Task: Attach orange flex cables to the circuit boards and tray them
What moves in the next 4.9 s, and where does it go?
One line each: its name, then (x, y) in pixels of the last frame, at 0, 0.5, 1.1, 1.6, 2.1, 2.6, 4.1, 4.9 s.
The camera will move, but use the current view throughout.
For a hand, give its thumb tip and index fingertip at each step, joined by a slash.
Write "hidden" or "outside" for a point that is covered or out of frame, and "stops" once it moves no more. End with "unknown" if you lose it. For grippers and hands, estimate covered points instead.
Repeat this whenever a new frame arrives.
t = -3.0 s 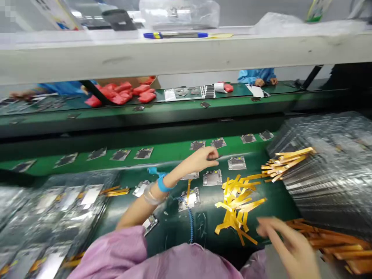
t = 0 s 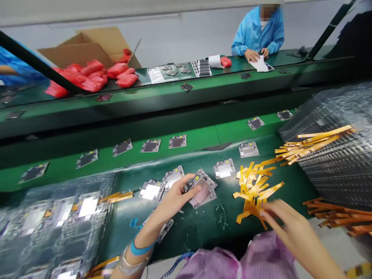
circuit board with silver shield: (199, 189) (213, 192) (221, 186) (234, 192) (229, 193) (227, 203) (255, 192) (337, 144)
circuit board with silver shield: (151, 146) (151, 146) (151, 146) (151, 146) (151, 146) (151, 146) (151, 146) (213, 132)
orange flex cable: hidden hidden (244, 203) (255, 201) (254, 198) (255, 209) (264, 223) (329, 163)
left hand: (200, 187)/(200, 181) (214, 187)/(214, 184) (224, 183)/(223, 181) (241, 194)/(234, 197) (241, 189)/(236, 184) (242, 199)/(234, 204) (263, 193)/(263, 198) (212, 135)/(211, 129)
right hand: (264, 212)/(262, 209) (241, 197)/(238, 195) (246, 190)/(244, 194) (246, 186)/(247, 188) (253, 185)/(252, 188) (243, 194)/(244, 202) (271, 197)/(265, 195) unknown

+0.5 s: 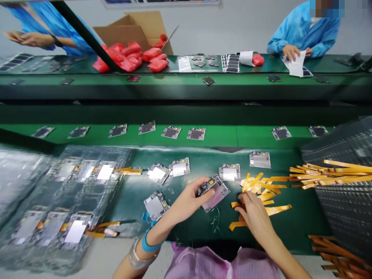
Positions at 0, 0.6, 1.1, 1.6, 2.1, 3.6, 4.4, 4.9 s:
circuit board with silver shield: (213, 193) (222, 190) (234, 201) (229, 201) (225, 211) (257, 210) outside outside
circuit board with silver shield: (171, 133) (171, 133) (171, 133) (171, 133) (171, 133) (171, 133) (227, 132) (229, 133)
orange flex cable: hidden (242, 213) (254, 217) (254, 214) (254, 226) (260, 245) (361, 206) outside
left hand: (215, 190)/(216, 186) (226, 189)/(226, 185) (241, 205)/(233, 206) (243, 201)/(239, 194) (242, 213)/(232, 215) (266, 214)/(265, 219) (225, 135)/(226, 128) (230, 133)/(224, 130)
right hand: (240, 205)/(238, 202) (247, 201)/(244, 205) (249, 199)/(249, 201) (256, 201)/(255, 203) (244, 207)/(243, 216) (275, 222)/(268, 216) unknown

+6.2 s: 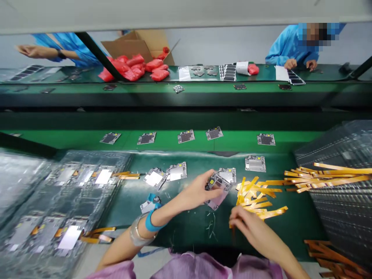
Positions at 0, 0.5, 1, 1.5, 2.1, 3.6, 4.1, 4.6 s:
circuit board with silver shield: (217, 191) (241, 199) (231, 202) (225, 212) (225, 213) hidden outside hidden
circuit board with silver shield: (186, 136) (186, 136) (186, 136) (186, 136) (186, 136) (228, 137) (249, 153) (220, 169)
orange flex cable: (234, 230) (253, 217) (254, 212) (261, 235) (252, 227) outside outside hidden
left hand: (223, 191)/(220, 186) (241, 207)/(237, 204) (248, 199)/(237, 198) (234, 217)/(228, 212) (237, 217)/(232, 216) (223, 140)/(220, 137) (241, 151)/(236, 143) (214, 173)/(215, 162)
right hand: (236, 217)/(235, 222) (249, 199)/(248, 201) (262, 203)/(259, 206) (243, 212)/(245, 218) (241, 215)/(243, 223) unknown

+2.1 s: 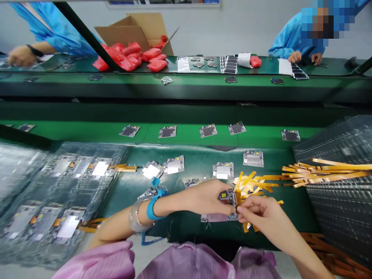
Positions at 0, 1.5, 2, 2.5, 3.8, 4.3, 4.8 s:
circuit board with silver shield: (221, 206) outside outside hidden hidden hidden hidden
circuit board with silver shield: (208, 131) (225, 132) (241, 146) (216, 163) (232, 190) (228, 194) (223, 204)
orange flex cable: (247, 221) outside outside hidden hidden hidden hidden
orange flex cable: hidden hidden hidden hidden (246, 209) (252, 203) (246, 215)
left hand: (232, 211)/(228, 210) (222, 135)/(219, 132) (239, 146)/(234, 137) (211, 167)/(212, 156) (236, 195)/(231, 194) (236, 193)/(231, 186) (235, 206)/(231, 204)

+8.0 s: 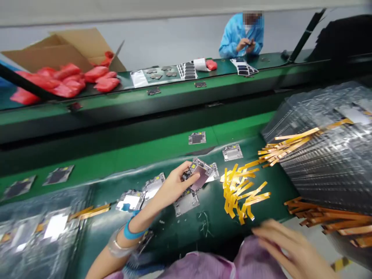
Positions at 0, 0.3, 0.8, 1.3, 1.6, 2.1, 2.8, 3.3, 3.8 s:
circuit board with silver shield: (198, 174) (192, 187) (200, 186) (199, 190) (200, 191) (195, 192) (208, 202) (204, 209) (202, 215)
orange flex cable: hidden hidden hidden hidden hidden (228, 212) (230, 219) (236, 215) (236, 219)
left hand: (200, 174)/(199, 172) (196, 187)/(195, 187) (203, 188)/(203, 186) (206, 191)/(208, 188) (206, 192)/(208, 189) (203, 191)/(204, 189) (220, 203)/(214, 206) (225, 205)/(220, 206) (220, 215)/(215, 217)
right hand: (254, 220)/(249, 217) (238, 207)/(233, 212) (235, 205)/(228, 207) (229, 206)/(224, 209) (226, 204)/(226, 210) (221, 191)/(221, 195) (227, 197)/(226, 199) (230, 200)/(234, 211) (226, 211)/(232, 224)

